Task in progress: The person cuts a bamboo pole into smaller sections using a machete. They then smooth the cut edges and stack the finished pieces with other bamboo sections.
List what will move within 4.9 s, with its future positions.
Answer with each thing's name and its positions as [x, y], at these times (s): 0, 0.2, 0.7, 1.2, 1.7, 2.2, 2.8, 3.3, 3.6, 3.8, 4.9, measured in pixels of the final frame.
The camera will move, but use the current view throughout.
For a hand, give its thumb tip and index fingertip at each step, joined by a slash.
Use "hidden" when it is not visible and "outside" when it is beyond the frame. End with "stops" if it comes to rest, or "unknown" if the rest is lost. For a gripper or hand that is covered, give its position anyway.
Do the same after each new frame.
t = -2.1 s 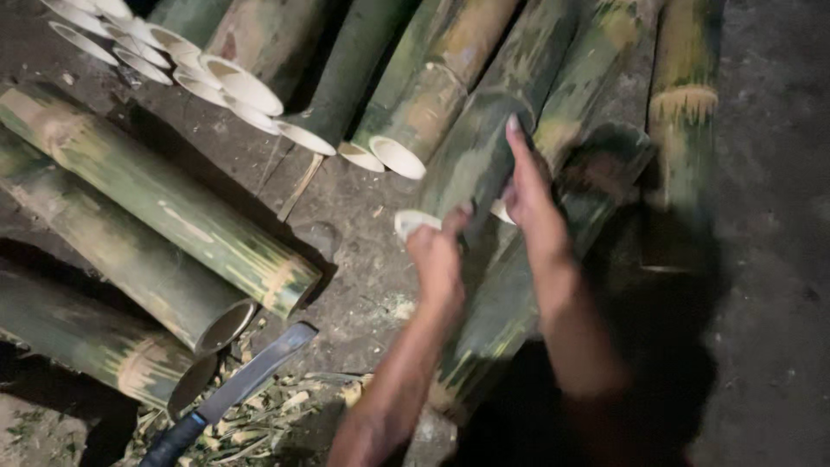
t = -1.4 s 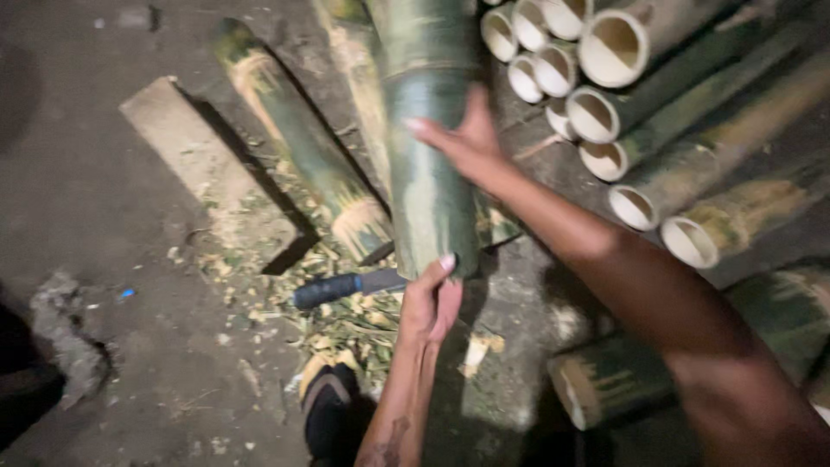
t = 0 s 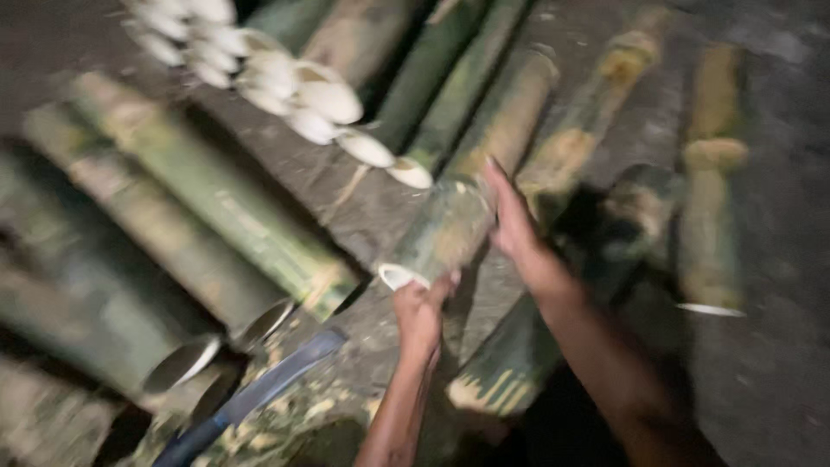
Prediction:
tan mottled bamboo section: [473, 175] [452, 202] [59, 324] [129, 223] [638, 206] stops
green bamboo section with orange stripe: [590, 110] [590, 110] [590, 110] [590, 110] [573, 142] [512, 123] [534, 152] [536, 150] [533, 142] [555, 138] [556, 126]
dark green bamboo section with trimmed ends: [564, 298] [564, 298] [564, 298] [564, 298] [564, 298] [592, 286] [627, 186] [627, 186] [627, 186] [627, 186] [617, 177]
yellow-green bamboo section: [713, 175] [713, 175] [713, 175] [713, 175] [713, 175] [713, 175] [713, 175] [764, 240] [752, 220] [683, 208] [661, 195]
left hand: [450, 275]/[450, 274] [402, 344]/[401, 322] [281, 347]/[287, 322] [234, 278]/[259, 264] [422, 250]/[407, 236] [515, 199]/[523, 164] [547, 239]/[532, 203] [553, 234]/[533, 199] [550, 234]/[524, 194] [576, 247]/[550, 194] [556, 277]/[575, 227]
right hand: [499, 168]/[481, 165] [457, 212]/[466, 195] [168, 247]/[185, 193] [457, 206]/[473, 180] [517, 207]/[573, 185] [586, 257]/[645, 244] [564, 245]/[598, 234] [653, 260]/[696, 244] [701, 274]/[708, 248] [629, 258]/[665, 238] [596, 244]/[651, 232]

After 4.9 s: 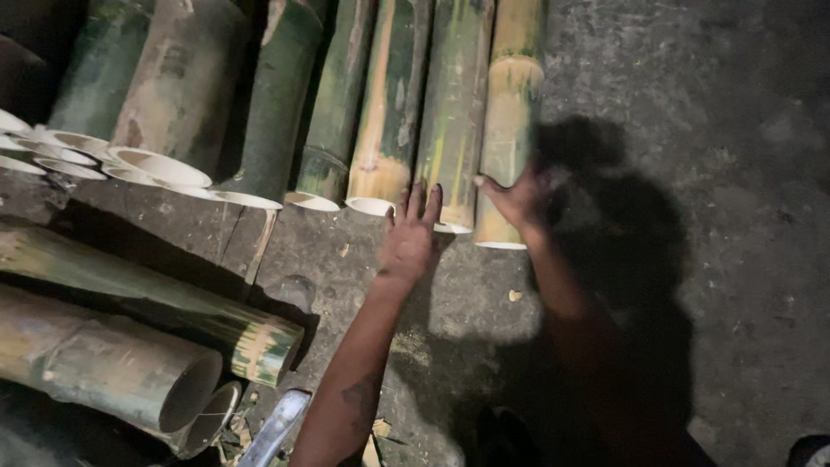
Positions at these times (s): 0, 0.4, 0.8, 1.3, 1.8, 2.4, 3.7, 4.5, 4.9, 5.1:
thick green and tan bamboo section: [45, 438] [45, 438] [45, 438] [45, 438] [45, 438] [45, 438] [45, 438] [45, 438] [45, 438] [56, 424]
tan mottled bamboo section: [91, 357] [91, 357] [91, 357] [91, 357] [91, 357] outside [75, 368] stops
dark green bamboo section with trimmed ends: [454, 110] [439, 114] [445, 106] [443, 82] stops
yellow-green bamboo section: [512, 104] [499, 99] [511, 83] [519, 65] [498, 83] stops
light green bamboo section with trimmed ends: [149, 298] [149, 298] [149, 298] [149, 298] [149, 298] [124, 337] [427, 80] [408, 98] stops
left hand: [442, 245]/[434, 186] [427, 225]/[416, 187] [424, 225]/[412, 188] [434, 239]/[410, 199] [286, 310]/[266, 296] [180, 373]/[110, 378] [417, 177]/[382, 153] [332, 233]/[287, 211] outside [134, 453]/outside
right hand: [478, 184]/[525, 144] [486, 178]/[505, 157] [497, 162]/[535, 129] [503, 144]/[535, 111] [285, 256]/[267, 223] [278, 339]/[260, 279] [411, 149]/[414, 127] [312, 177]/[315, 136] [137, 451]/[124, 414] outside/[89, 410]

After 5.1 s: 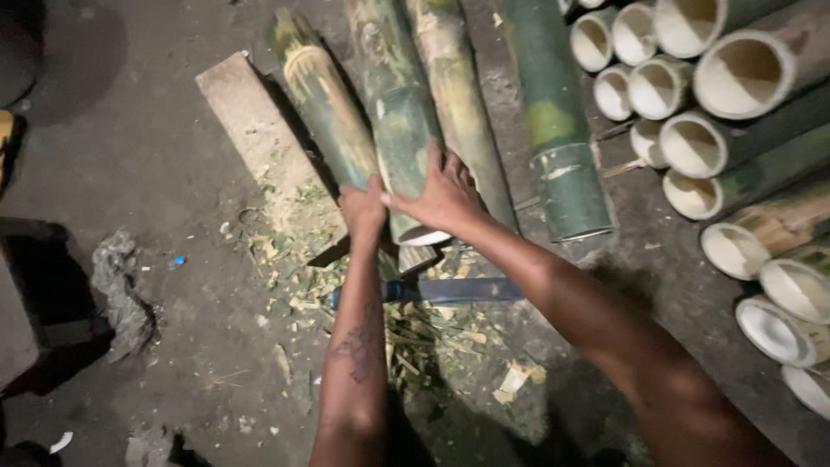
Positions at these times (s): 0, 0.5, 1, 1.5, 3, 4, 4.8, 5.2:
thick green and tan bamboo section: [396, 110] [414, 114] [414, 114] [414, 114] [414, 114] [483, 173] [501, 118] [507, 195]
light green bamboo section with trimmed ends: [801, 279] [801, 279] [801, 279] outside hidden hidden hidden hidden
green-brown bamboo section with trimmed ends: [335, 130] [350, 153] [746, 157] outside hidden hidden hidden hidden
machete with dark handle: [428, 291] [428, 291] [428, 291] [428, 291] [428, 291] [428, 291] [428, 291] [561, 375]
left hand: [377, 178]/[344, 189] [381, 177]/[346, 180] [644, 192]/[596, 143] outside [675, 199]/[682, 191] [407, 17]/[396, 30] [696, 129]/[691, 124] [500, 69]/[483, 36]
right hand: [394, 199]/[443, 141] [432, 207]/[466, 163] [666, 273]/[730, 177] outside [728, 166]/[736, 152] [449, 72]/[452, 77] [595, 298]/[600, 298] [526, 374]/[528, 387]

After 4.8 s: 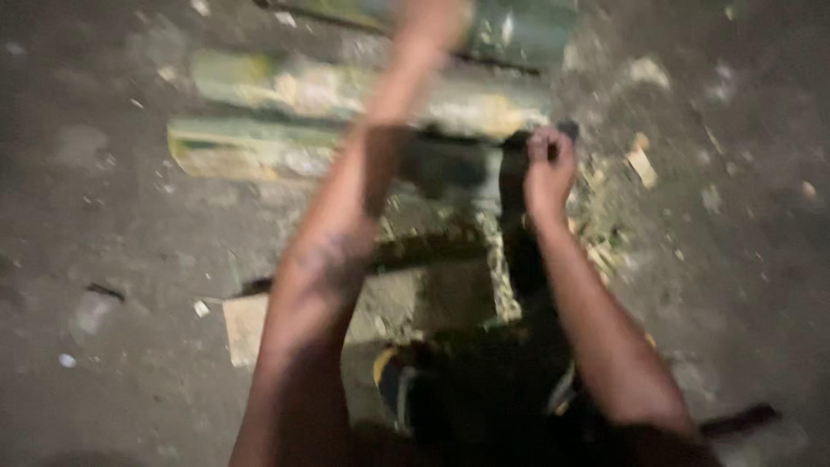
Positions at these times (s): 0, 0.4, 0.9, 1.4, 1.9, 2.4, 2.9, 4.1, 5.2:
thick green and tan bamboo section: [344, 162] [392, 174] [394, 182] outside outside [321, 324] [313, 281] [48, 458] hidden
machete with dark handle: [565, 140] [585, 200] [585, 231] [553, 354] [504, 348] [444, 298] [434, 271] [476, 314] [440, 357]
left hand: outside [253, 128]/[205, 131] [222, 148]/[236, 150] [360, 329]/[326, 319] [277, 454]/[232, 415] [140, 347]/[152, 364] [315, 273]/[283, 217] [211, 88]/outside outside
right hand: [543, 145]/[544, 141] [568, 225]/[578, 227] [572, 258]/[563, 265] [522, 382]/[525, 366] [482, 397]/[508, 373] [440, 355]/[464, 330] [453, 344]/[468, 315] [447, 376]/[458, 359] [435, 431]/[459, 399]

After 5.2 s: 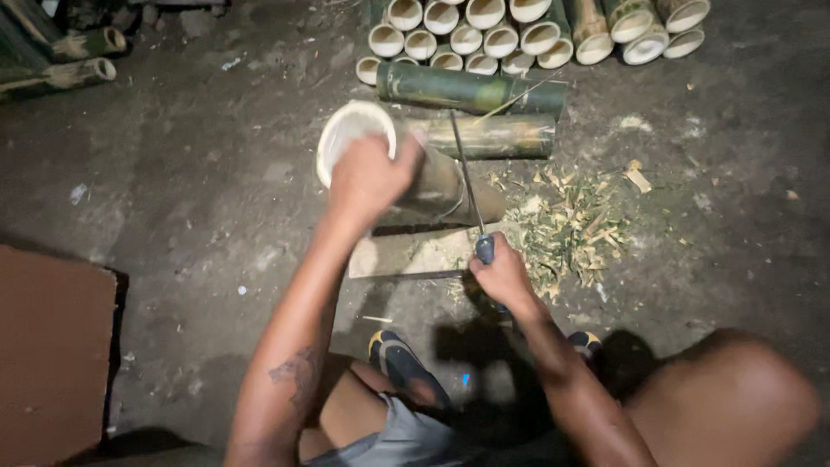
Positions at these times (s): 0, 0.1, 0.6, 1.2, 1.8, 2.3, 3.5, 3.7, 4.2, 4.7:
thick green and tan bamboo section: [418, 175] [417, 195] [412, 229] [405, 215] [403, 226] [402, 231] [401, 225] [400, 228] [382, 235] [395, 235]
machete with dark handle: [472, 201] [474, 220] [456, 221] [436, 237] [493, 230] [485, 240] [447, 234] [483, 237] [509, 249] [437, 266]
left hand: [410, 138]/[383, 164] [399, 154]/[376, 185] [382, 224]/[383, 251] [376, 222]/[378, 248] [363, 217]/[365, 243] [357, 213]/[359, 241] [361, 219]/[366, 243] [359, 219]/[365, 242] [320, 208]/[329, 230] [378, 230]/[370, 255]
right hand: [473, 262]/[486, 248] [475, 261]/[485, 244] [461, 266]/[469, 246] [461, 268]/[464, 245] [492, 266]/[500, 246] [492, 277]/[502, 257] [465, 283]/[470, 263] [484, 279]/[488, 264] [517, 299]/[523, 285] [455, 304]/[458, 282]

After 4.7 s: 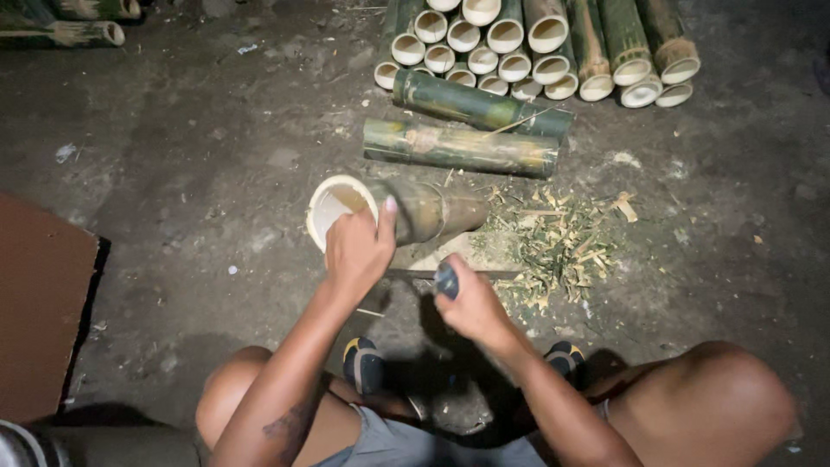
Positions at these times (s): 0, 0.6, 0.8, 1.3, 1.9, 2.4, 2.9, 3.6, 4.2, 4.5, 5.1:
thick green and tan bamboo section: [405, 213] [400, 219] [404, 211] [395, 213] [397, 217] [394, 208] [397, 216] [396, 221] [389, 214] [392, 228] [390, 206]
machete with dark handle: [434, 253] [437, 222] [444, 233] [465, 223] [415, 238] [442, 217] [433, 225] [476, 239] [426, 252] [466, 266] [488, 248]
left hand: [391, 205]/[378, 230] [378, 210]/[368, 231] [380, 211]/[368, 233] [379, 207]/[368, 229] [373, 198]/[364, 223] [376, 196]/[366, 218] [376, 196]/[364, 221] [360, 193]/[350, 220] [352, 191]/[345, 220] [359, 189]/[346, 214] [349, 176]/[339, 199]
right hand: [448, 290]/[452, 270] [445, 279]/[451, 264] [444, 275]/[448, 259] [461, 271]/[467, 257] [441, 279]/[445, 263] [444, 278]/[450, 263] [446, 282]/[452, 265] [472, 277]/[482, 266] [444, 296]/[449, 277] [461, 289]/[476, 274] [479, 291]/[488, 287]

